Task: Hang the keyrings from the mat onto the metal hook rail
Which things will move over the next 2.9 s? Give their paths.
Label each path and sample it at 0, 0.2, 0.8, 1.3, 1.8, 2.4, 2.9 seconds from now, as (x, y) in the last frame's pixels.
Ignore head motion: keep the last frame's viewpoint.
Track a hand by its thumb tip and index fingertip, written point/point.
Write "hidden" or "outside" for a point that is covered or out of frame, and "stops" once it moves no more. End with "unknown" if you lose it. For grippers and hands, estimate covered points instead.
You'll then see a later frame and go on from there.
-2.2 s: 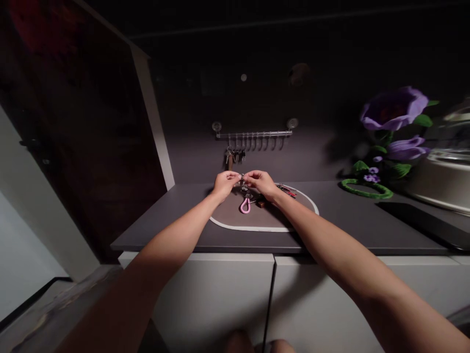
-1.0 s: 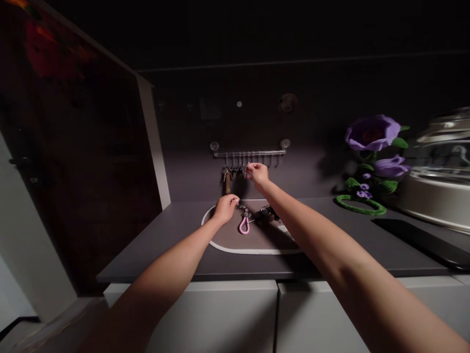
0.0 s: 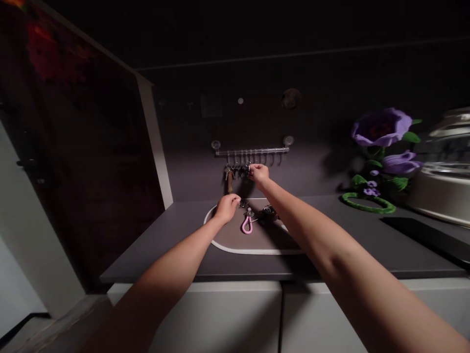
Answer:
right hand: (250, 168)/(250, 167) (249, 169)/(250, 168) (252, 187)/(254, 187) (248, 206)/(247, 206) (248, 205)/(246, 204) (246, 199)/(247, 201) (249, 196)/(250, 197)

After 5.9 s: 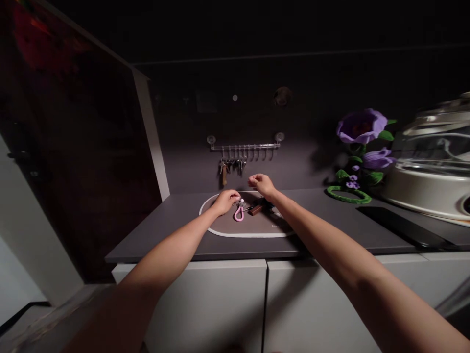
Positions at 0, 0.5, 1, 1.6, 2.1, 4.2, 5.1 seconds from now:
keyring with pink loop strap: (239, 213) (239, 213) (238, 212) (243, 209) (246, 205) (251, 168) (252, 171)
left hand: (239, 197)/(241, 199) (237, 204)/(239, 205) (238, 201)/(238, 204) (235, 191)/(236, 194) (235, 187)/(236, 189) (238, 189)/(240, 192) (237, 191)/(239, 194)
right hand: (250, 179)/(250, 181) (247, 193)/(246, 195) (246, 195)/(245, 197) (244, 193)/(243, 195) (242, 191)/(242, 194) (251, 155)/(251, 158) unknown

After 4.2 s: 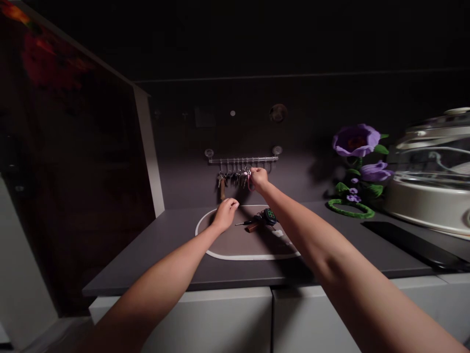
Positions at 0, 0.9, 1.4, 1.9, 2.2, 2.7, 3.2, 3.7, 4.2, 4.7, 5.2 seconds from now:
keyring with brown strap and black fob: (253, 225) (253, 225) (253, 225) (253, 225) (253, 225) (251, 220) (250, 212) (245, 205) stops
left hand: (237, 204)/(239, 207) (236, 206)/(237, 209) (241, 206)/(242, 209) (254, 212)/(255, 213) (258, 218)/(256, 220) (259, 228)/(255, 225) (251, 209)/(249, 215) (242, 199)/(243, 203) (238, 196)/(240, 197) stops

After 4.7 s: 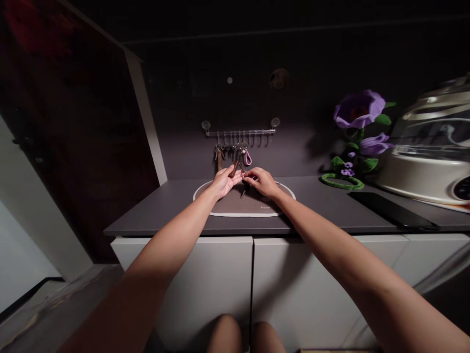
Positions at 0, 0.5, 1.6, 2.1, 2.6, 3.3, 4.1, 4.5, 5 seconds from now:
keyring with brown strap and black fob: (239, 174) (239, 173) (246, 172) (253, 170) (252, 152) (250, 152) (251, 153) stops
left hand: (234, 166)/(237, 166) (233, 166)/(238, 165) (234, 169)/(236, 173) (243, 178)/(241, 180) (242, 177)/(241, 180) (240, 178)/(241, 180) (242, 180)/(242, 182) (245, 185)/(244, 185) (246, 186)/(248, 185)
right hand: (245, 179)/(244, 177) (246, 179)/(243, 177) (255, 168)/(254, 171) (257, 161)/(258, 164) (255, 142)/(256, 147) (253, 143)/(255, 146) (254, 152)/(255, 151) (255, 156)/(256, 153) (257, 160)/(257, 157)

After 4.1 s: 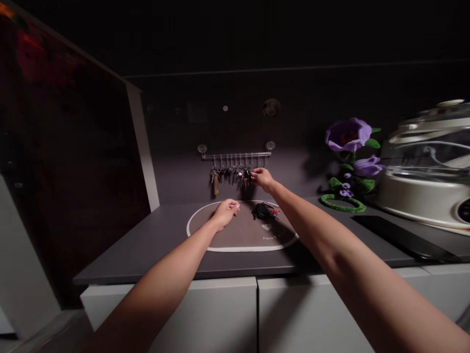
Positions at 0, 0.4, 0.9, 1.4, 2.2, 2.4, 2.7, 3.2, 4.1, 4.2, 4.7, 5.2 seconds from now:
keyring with black-headed keys: hidden hidden (255, 212) (255, 212) (252, 212) (250, 209) (250, 208) (250, 208) (251, 204) (251, 203) (253, 202) (252, 191)
left hand: (239, 205)/(239, 207) (243, 210)/(242, 210) (244, 212)/(246, 210) (249, 207)/(254, 207) (248, 207)/(248, 210) (246, 204)/(246, 207) (245, 199)/(246, 201) (246, 194)/(242, 194) (246, 189)/(241, 190) (247, 188)/(242, 190) (252, 187)/(247, 188) (248, 187)/(247, 186)
right hand: (250, 174)/(252, 174) (252, 178)/(253, 175) (254, 183)/(254, 179) (263, 195)/(261, 192) (260, 199)/(259, 196) (259, 200)/(258, 196) (258, 200)/(257, 197) (257, 199)/(255, 198) (251, 194)/(251, 197) (251, 194)/(252, 196) (254, 190)/(252, 190) (256, 180)/(256, 182)

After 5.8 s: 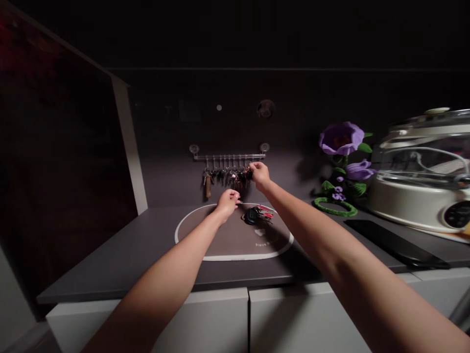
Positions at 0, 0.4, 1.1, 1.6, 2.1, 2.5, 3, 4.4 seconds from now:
keyring with green-black fob and red tags: (254, 216) (254, 216) (254, 216) (254, 216) (254, 213) (253, 214) (251, 213) (247, 202)
left hand: (238, 195)/(239, 195) (239, 195)/(240, 196) (241, 198)/(241, 198) (249, 208)/(249, 204) (258, 217)/(251, 213) (254, 221)/(248, 219) (248, 216)/(246, 207) (239, 195)/(240, 188)

